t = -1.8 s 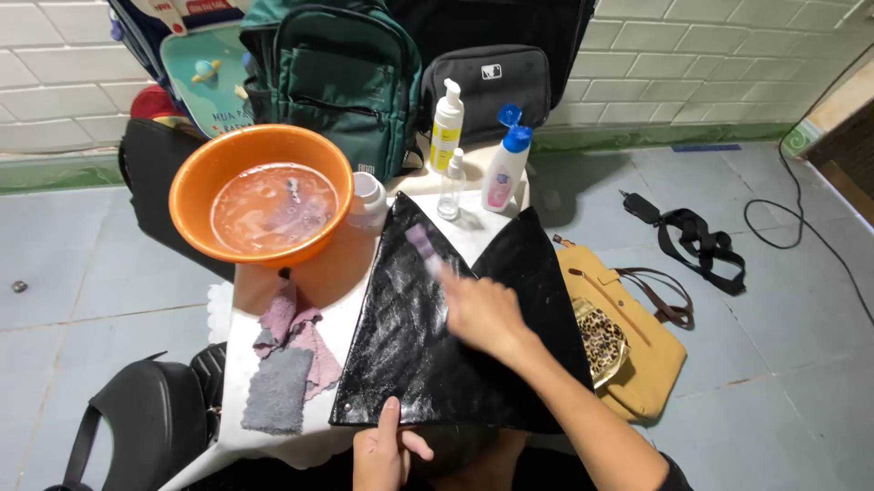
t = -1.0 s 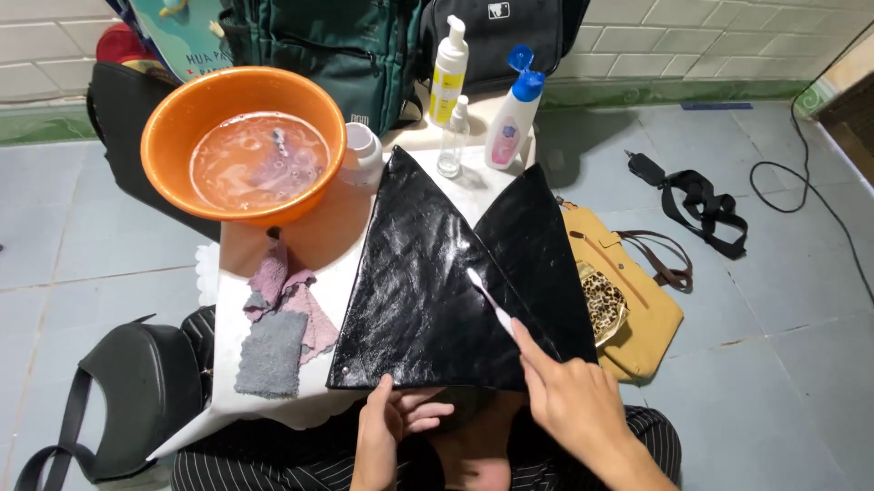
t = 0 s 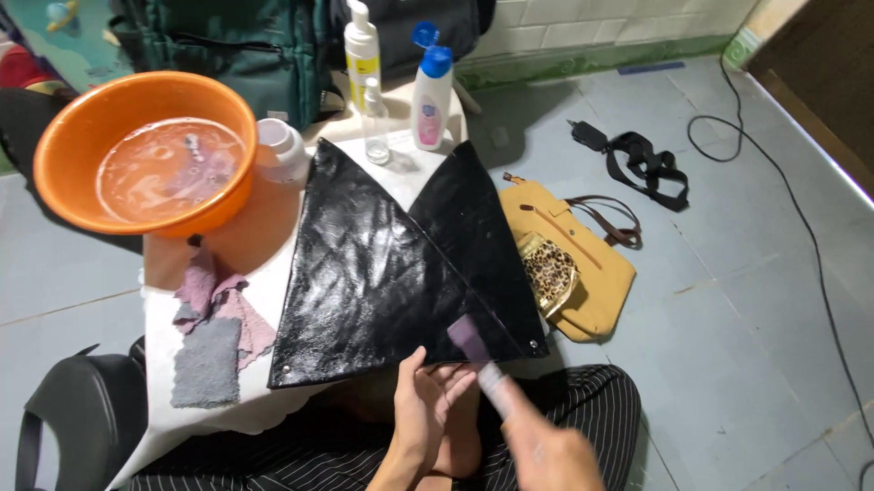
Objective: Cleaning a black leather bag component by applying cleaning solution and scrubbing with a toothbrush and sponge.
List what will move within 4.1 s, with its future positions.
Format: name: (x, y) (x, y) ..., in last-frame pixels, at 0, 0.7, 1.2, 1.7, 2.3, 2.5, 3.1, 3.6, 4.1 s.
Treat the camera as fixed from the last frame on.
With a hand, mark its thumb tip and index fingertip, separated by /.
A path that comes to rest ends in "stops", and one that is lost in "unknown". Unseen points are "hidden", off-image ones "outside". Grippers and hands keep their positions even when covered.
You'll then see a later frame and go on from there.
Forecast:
purple and white toothbrush: (490, 376) (504, 375) (476, 387) (532, 351) (499, 343) (456, 374) (350, 353) (364, 293) (405, 298)
left hand: (419, 351)/(460, 359) (435, 359)/(478, 367) (438, 350)/(476, 362) (445, 354)/(490, 365) (444, 355)/(482, 365) (441, 368)/(482, 378) (334, 379)/(330, 359) (356, 307)/(340, 311) (393, 311)/(379, 315)
right hand: (514, 432)/(510, 383) (507, 440)/(517, 393) (491, 450)/(491, 403) (538, 404)/(541, 367) (521, 391)/(518, 354) (481, 428)/(470, 381) (490, 410)/(492, 372) (527, 343)/(500, 318) (524, 337)/(497, 315)

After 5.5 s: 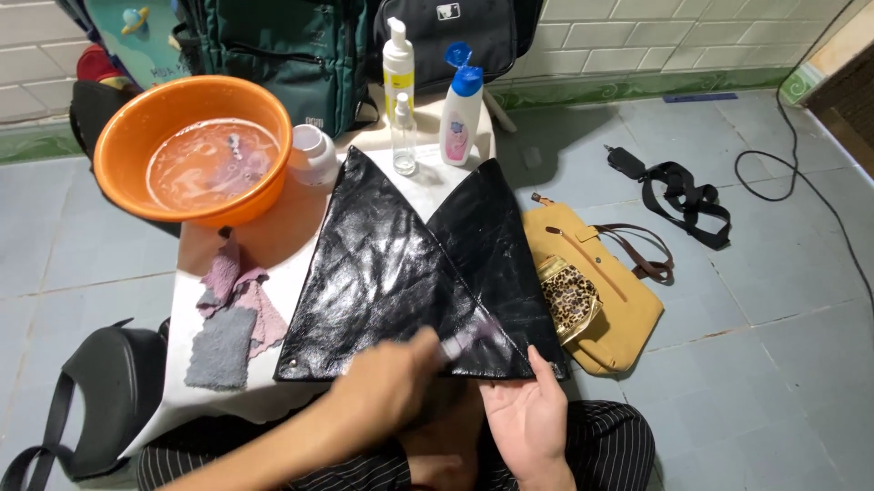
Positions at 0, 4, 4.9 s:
purple and white toothbrush: (444, 351) (362, 273) (374, 257)
left hand: (434, 362)/(419, 360) (346, 280)/(346, 278) (359, 261)/(360, 258)

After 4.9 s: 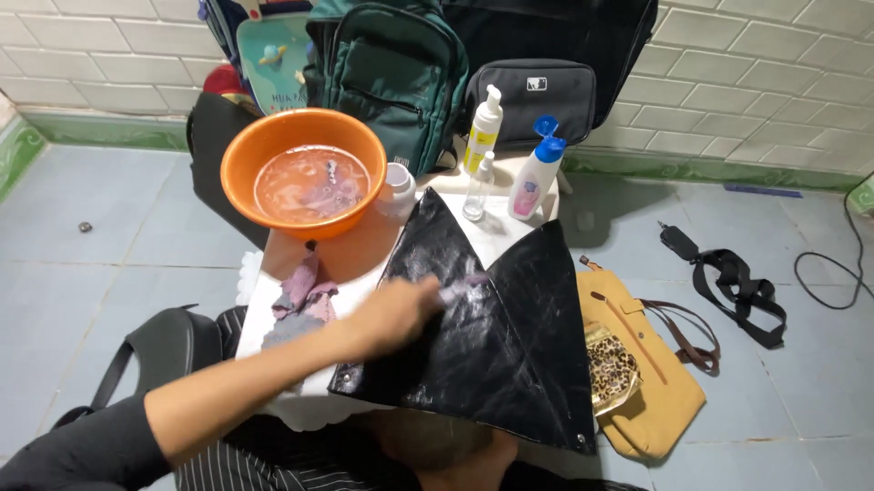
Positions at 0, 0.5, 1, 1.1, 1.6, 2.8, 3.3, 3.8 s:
purple and white toothbrush: (441, 295) (383, 322) (464, 416) (452, 388) (504, 321) (440, 337) (456, 358) (521, 353)
left hand: (428, 296)/(427, 293) (379, 330)/(366, 327) (440, 444)/(441, 430) (449, 436)/(447, 431) (418, 423)/(415, 411) (372, 400)/(372, 379) (365, 405)/(369, 385) (361, 405)/(365, 390)

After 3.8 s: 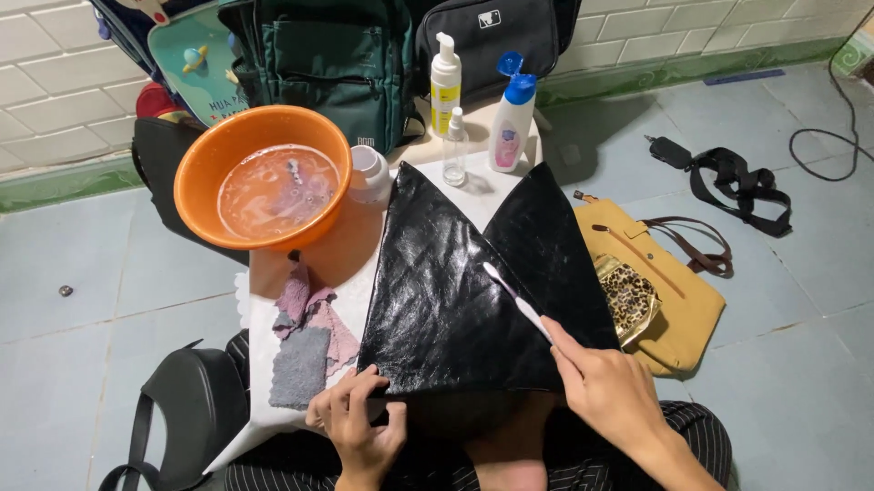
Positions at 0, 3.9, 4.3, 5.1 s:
purple and white toothbrush: (529, 311) (361, 269) stops
gray cloth with pink reverse side: (299, 367) (295, 349) (330, 377) (408, 206)
left hand: (387, 400)/(386, 386) (307, 368)/(282, 357) (339, 394)/(343, 379) (396, 234)/(388, 226)
right hand: (551, 380)/(527, 343) (461, 412)/(444, 401) (391, 400)/(379, 366) (428, 220)/(431, 200)

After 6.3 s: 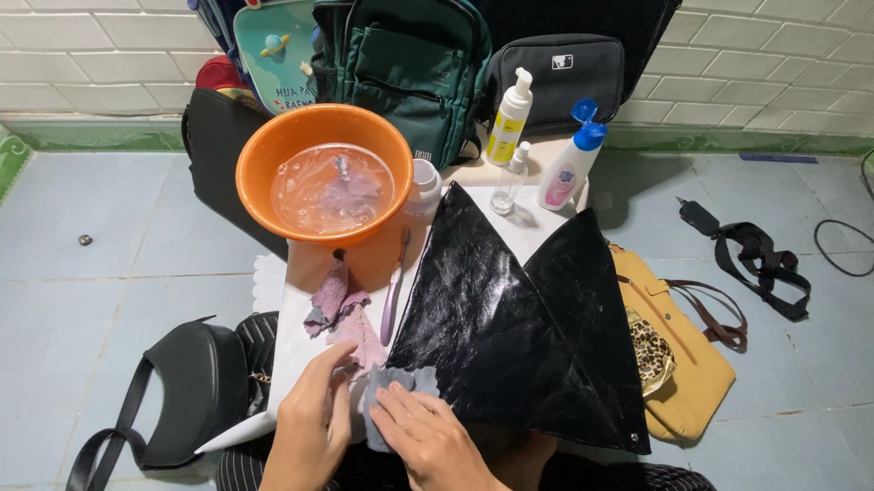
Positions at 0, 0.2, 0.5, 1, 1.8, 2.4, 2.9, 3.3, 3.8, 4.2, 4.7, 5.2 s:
gray cloth with pink reverse side: (396, 396) (421, 450) (464, 389) (483, 256) (477, 359) (556, 287) (541, 370) (594, 429) (620, 320) (603, 313) (578, 303) (550, 291)
left hand: (342, 391)/(351, 345) (324, 401)/(333, 361) (407, 403)/(422, 388) (439, 382)/(437, 353) (422, 388)/(422, 356) (445, 401)/(451, 366) (464, 325)/(480, 298) (515, 334)/(513, 300) (549, 372)/(542, 319) (559, 355)/(547, 314) (545, 337)/(536, 321) (517, 313)/(525, 275)
right hand: (398, 442)/(376, 410) (437, 433)/(407, 406) (493, 382)/(455, 357) (503, 241)/(481, 234) (490, 397)/(455, 356) (571, 287)/(545, 267) (544, 401)/(516, 380) (617, 398)/(580, 374) (628, 288)/(619, 277) (594, 227)/(595, 226) (584, 241)/(592, 234) (535, 333)/(532, 294)

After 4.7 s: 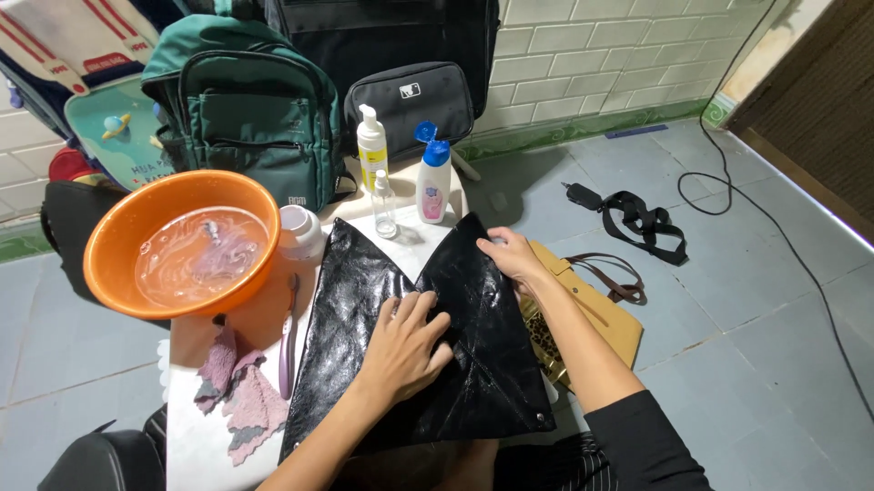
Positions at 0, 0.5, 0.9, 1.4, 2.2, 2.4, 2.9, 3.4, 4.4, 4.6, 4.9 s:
gray cloth with pink reverse side: (470, 302) (435, 298) (420, 302) (437, 255) (445, 260) (490, 243) (455, 265) (515, 428) (444, 331) (467, 348) (493, 382)
left hand: (444, 343)/(434, 329) (418, 327)/(417, 288) (422, 320)/(410, 282) (425, 324)/(412, 286) (439, 319)/(423, 289) (440, 319)/(422, 288) (439, 302)/(433, 267) (441, 296)/(436, 263) (432, 285)/(439, 255) stops
right hand: (476, 242)/(485, 234) (429, 342)/(420, 305) (431, 305)/(416, 283) (455, 252)/(438, 249) (464, 267)/(450, 276) (497, 245)/(491, 240) (479, 260)/(458, 255) (533, 397)/(514, 408) (476, 443)/(451, 328) (487, 445)/(444, 357) (488, 411)/(474, 393)

